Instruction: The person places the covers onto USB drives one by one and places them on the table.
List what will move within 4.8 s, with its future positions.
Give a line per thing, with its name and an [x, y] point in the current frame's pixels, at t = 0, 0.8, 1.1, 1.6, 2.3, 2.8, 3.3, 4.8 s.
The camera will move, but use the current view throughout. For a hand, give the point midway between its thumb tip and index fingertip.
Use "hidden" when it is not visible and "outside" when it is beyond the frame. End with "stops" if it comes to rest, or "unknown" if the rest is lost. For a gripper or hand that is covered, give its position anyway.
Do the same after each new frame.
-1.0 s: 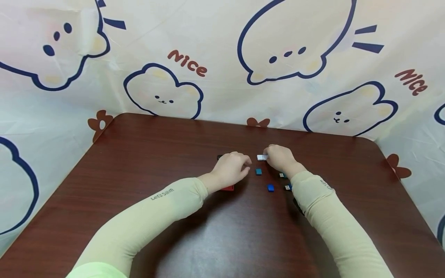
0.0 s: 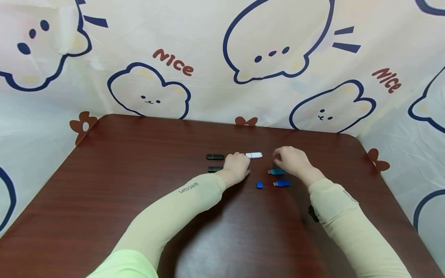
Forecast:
teal USB drive: [277, 171] [277, 171] [277, 168] [277, 161] [275, 163] [271, 164] [265, 165] [262, 170]
right hand: [270, 159] [274, 173] [274, 171] [273, 162] [271, 163] [267, 163] [262, 164] [256, 168]

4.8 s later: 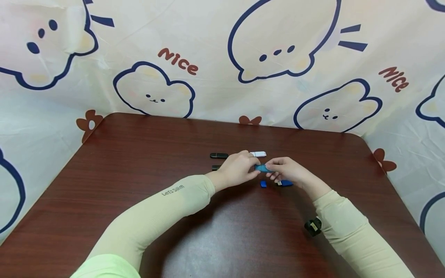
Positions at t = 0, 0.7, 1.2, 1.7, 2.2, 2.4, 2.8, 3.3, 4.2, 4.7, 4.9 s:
left hand: [255, 169] [254, 167] [253, 168] [253, 167] [253, 168] [253, 169] [248, 165] [243, 164] [249, 173] [261, 186] [261, 186]
right hand: [260, 168] [260, 164] [259, 165] [259, 163] [257, 168] [257, 168] [258, 169] [259, 168] [266, 166] [275, 171] [277, 173]

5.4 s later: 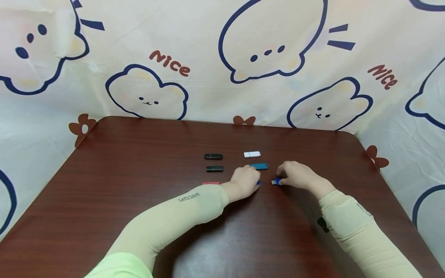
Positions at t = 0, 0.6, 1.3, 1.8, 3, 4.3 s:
blue USB drive: [279, 181] [278, 179] [270, 176] [264, 175] [260, 177] [260, 178]
blue USB cap: [259, 182] [253, 179] [242, 174] [245, 173] [250, 176] [251, 179]
left hand: [253, 185] [248, 182] [239, 176] [242, 176] [247, 178] [248, 182]
right hand: [274, 179] [274, 181] [267, 175] [261, 174] [257, 176] [252, 180]

